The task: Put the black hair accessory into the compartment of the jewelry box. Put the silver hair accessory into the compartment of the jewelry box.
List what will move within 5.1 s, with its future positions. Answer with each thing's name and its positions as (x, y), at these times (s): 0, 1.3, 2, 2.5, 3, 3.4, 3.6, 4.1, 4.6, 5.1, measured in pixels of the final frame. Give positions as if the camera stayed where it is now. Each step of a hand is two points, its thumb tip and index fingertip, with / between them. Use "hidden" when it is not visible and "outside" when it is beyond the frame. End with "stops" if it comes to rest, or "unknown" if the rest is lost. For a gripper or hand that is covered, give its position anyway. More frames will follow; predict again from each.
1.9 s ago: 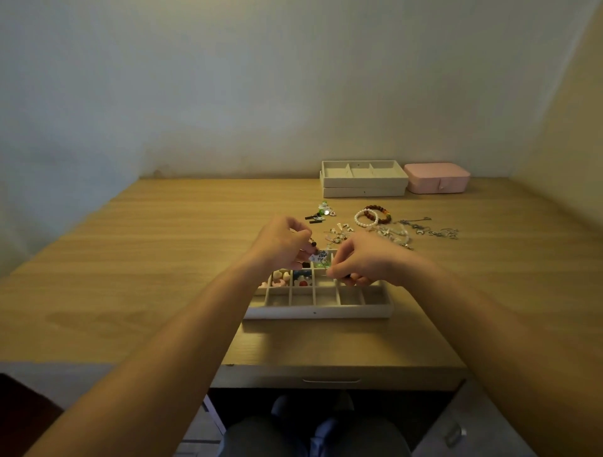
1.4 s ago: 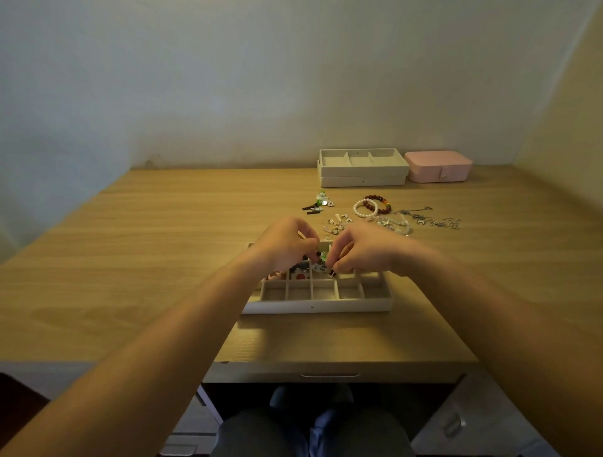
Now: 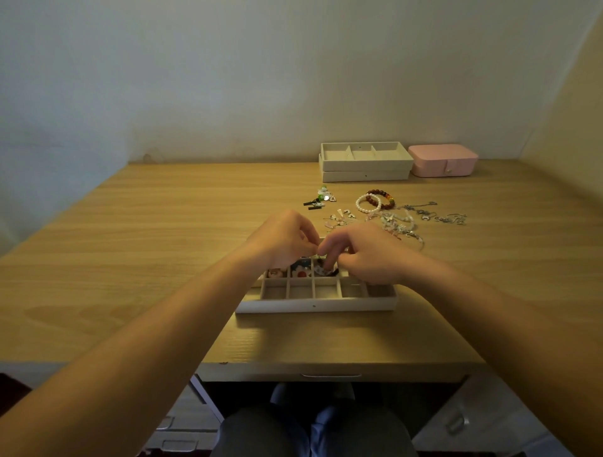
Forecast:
left hand: (321, 247)/(322, 246) (316, 246)/(319, 245) (317, 253)/(320, 249) (321, 253)/(321, 234) (321, 247)/(323, 241) (311, 255)/(326, 253) (308, 247)/(323, 247) (297, 210)/(300, 204) (292, 175)/(296, 179) (290, 190)/(293, 186)
right hand: (341, 255)/(314, 251) (334, 251)/(317, 249) (344, 251)/(322, 244) (346, 248)/(328, 235) (351, 250)/(328, 233) (344, 258)/(320, 239) (342, 249)/(324, 231) (336, 204)/(321, 198) (307, 204)/(322, 200) (306, 202)/(304, 200)

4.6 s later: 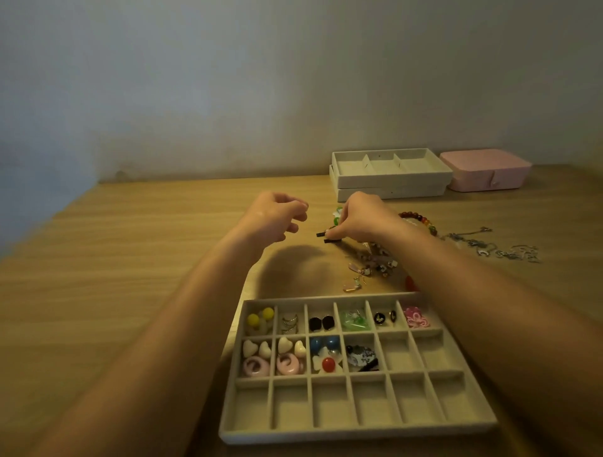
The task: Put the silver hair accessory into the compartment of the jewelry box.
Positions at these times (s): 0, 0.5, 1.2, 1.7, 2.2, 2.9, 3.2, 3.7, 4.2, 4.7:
blue-and-white ornament with black tassels: (330, 235) (322, 240) (342, 242) (338, 246) (327, 248) (389, 346) (413, 377) (421, 352) (436, 367) (430, 413)
left hand: (303, 202)/(308, 206) (303, 225)/(306, 218) (334, 234)/(340, 228) (317, 228)/(318, 218) (308, 211)/(310, 204) (359, 231)/(347, 220) (371, 235)/(346, 226) (382, 312)/(365, 296) (358, 319)/(360, 308) (352, 357)/(371, 352)
right hand: (322, 235)/(340, 228) (324, 239)/(321, 235) (340, 232)/(329, 233) (337, 241)/(332, 242) (329, 242)/(327, 247) (347, 246)/(340, 248) (342, 278)/(340, 249) (365, 274)/(364, 264) (373, 290)/(376, 278) (375, 319)/(368, 313)

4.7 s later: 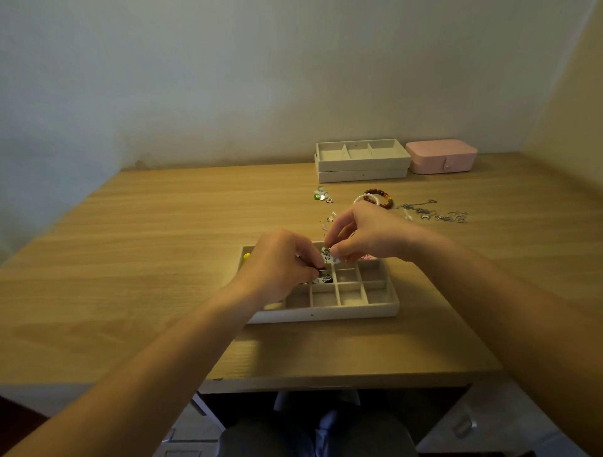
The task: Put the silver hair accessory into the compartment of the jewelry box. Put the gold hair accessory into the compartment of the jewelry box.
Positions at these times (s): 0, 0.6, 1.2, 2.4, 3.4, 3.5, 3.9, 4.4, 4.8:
blue-and-white ornament with black tassels: (329, 256) (328, 265) (320, 275) (323, 278) (299, 276) stops
cream jewelry tray with many compartments: (312, 283) (312, 283) (312, 283) (312, 283) (312, 283) (309, 281) (292, 281) (287, 280) (287, 280)
small pale dangling accessory with gold hook: hidden hidden hidden hidden hidden hidden hidden (328, 228) (328, 214)
left hand: (314, 276)/(324, 267) (314, 280)/(320, 267) (308, 266)/(311, 257) (305, 273)/(330, 271) (325, 290)/(317, 287) (334, 309)/(317, 304) (307, 305)/(292, 302) (312, 217)/(307, 231) (314, 204)/(310, 219)
right hand: (331, 252)/(327, 249) (332, 264)/(325, 257) (320, 270)/(313, 264) (323, 268)/(317, 260) (352, 243)/(344, 245) (355, 247)/(350, 248) (345, 243)/(340, 247) (329, 228)/(327, 222) (329, 213)/(323, 207)

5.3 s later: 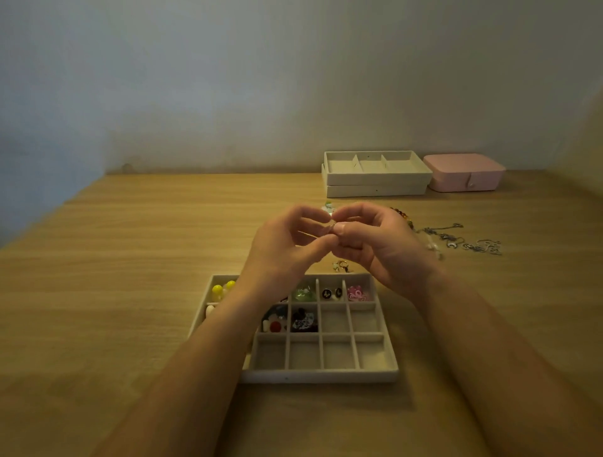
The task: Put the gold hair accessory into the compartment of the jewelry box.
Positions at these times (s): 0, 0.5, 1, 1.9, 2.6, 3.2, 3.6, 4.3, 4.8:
small pale dangling accessory with gold hook: (332, 229) (325, 230) (341, 237) (336, 300) (339, 316) (336, 319) stops
left hand: (336, 239)/(331, 219) (314, 226)/(320, 223) (331, 248)/(337, 238) (324, 300)/(331, 297) (332, 315)/(338, 308) (322, 315)/(340, 322) (314, 303)/(333, 314) (320, 310)/(340, 324) (298, 238)/(323, 245)
right hand: (334, 231)/(329, 220) (340, 229)/(336, 218) (340, 227)/(346, 216) (346, 292)/(337, 269) (337, 309)/(329, 289) (339, 305)/(331, 290) (355, 288)/(334, 292) (356, 294)/(329, 301) (371, 235)/(357, 231)

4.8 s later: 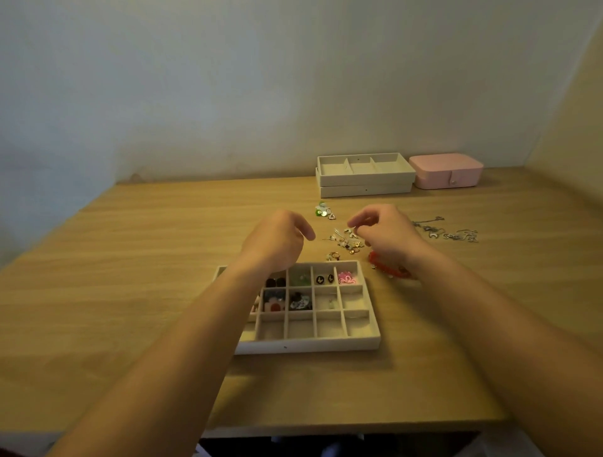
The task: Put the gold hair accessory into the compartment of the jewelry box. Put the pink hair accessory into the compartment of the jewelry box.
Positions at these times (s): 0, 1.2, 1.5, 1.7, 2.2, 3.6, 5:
small pale pink dangling accessory: (341, 236) (327, 238) (333, 229) (338, 230) (332, 233) (328, 294) (330, 300)
left hand: (294, 231)/(315, 237) (297, 223)/(310, 221) (322, 238)/(327, 219) (329, 229)/(332, 219) (320, 225)/(322, 226) (325, 283)/(323, 278) (326, 282)/(327, 284)
right hand: (358, 227)/(345, 224) (324, 239)/(322, 239) (331, 219)/(327, 220) (332, 218)/(326, 219) (329, 232)/(324, 223) (334, 294)/(323, 295) (346, 286)/(329, 300)

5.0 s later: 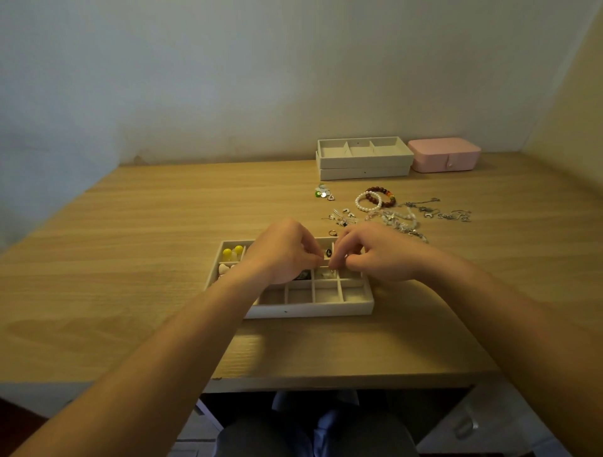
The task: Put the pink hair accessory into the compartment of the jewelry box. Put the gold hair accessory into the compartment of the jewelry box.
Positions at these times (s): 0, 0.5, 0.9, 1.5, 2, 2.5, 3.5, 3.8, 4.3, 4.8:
cream jewelry tray with many compartments: (288, 278) (288, 278) (288, 278) (288, 278) (287, 279) (282, 279) (256, 273) stops
small pale pink dangling accessory: (328, 272) (326, 274) (326, 274) (293, 269) stops
small gold accessory with dark bead: (333, 233) (333, 233) (333, 233) (333, 233) (333, 233) (332, 233) (327, 231) (313, 201) (310, 198) (312, 195)
left hand: (324, 256)/(325, 257) (314, 237)/(322, 240) (309, 254)/(327, 264) (300, 249)/(323, 260) (318, 239)/(325, 239) (305, 231)/(320, 233) (287, 227)/(300, 229) (310, 218)/(305, 194) (306, 200)/(306, 197) (310, 201)/(308, 197)
right hand: (343, 259)/(327, 271) (341, 263)/(323, 275) (340, 265)/(325, 277) (352, 245)/(335, 251) (364, 224)/(349, 220) (330, 227)/(328, 225) (328, 230)/(322, 227) (315, 203)/(312, 196) (316, 199)/(310, 184) (321, 196)/(316, 179)

